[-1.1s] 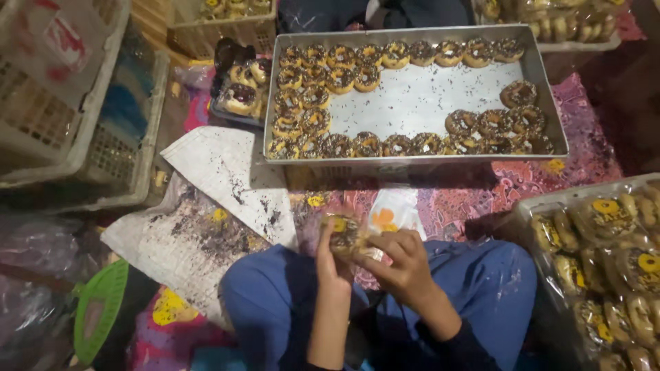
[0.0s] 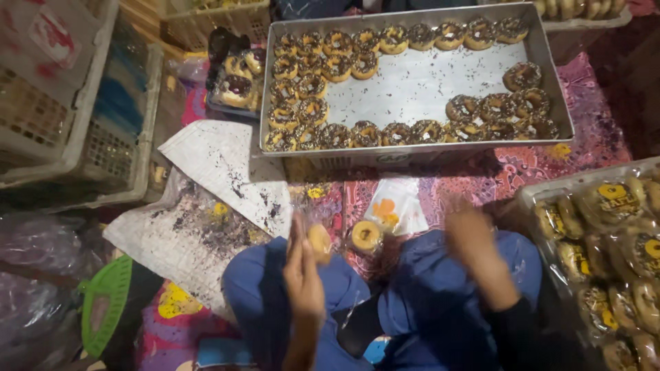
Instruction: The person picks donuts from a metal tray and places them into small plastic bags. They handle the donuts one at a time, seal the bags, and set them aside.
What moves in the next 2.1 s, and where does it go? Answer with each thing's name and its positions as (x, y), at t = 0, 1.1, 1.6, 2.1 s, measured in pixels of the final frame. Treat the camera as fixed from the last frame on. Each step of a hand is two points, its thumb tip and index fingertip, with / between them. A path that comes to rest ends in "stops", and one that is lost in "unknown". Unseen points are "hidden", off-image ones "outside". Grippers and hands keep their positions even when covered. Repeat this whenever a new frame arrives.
chocolate sprinkle donut in clear bag: (319, 243) (310, 259) (336, 250) (368, 223)
left hand: (313, 238)/(306, 216) (291, 255)/(291, 254) (323, 256)/(315, 256) (378, 217)/(363, 202)
right hand: (434, 242)/(442, 211) (330, 251)/(328, 256) (393, 216)/(395, 210) (404, 217)/(400, 215)

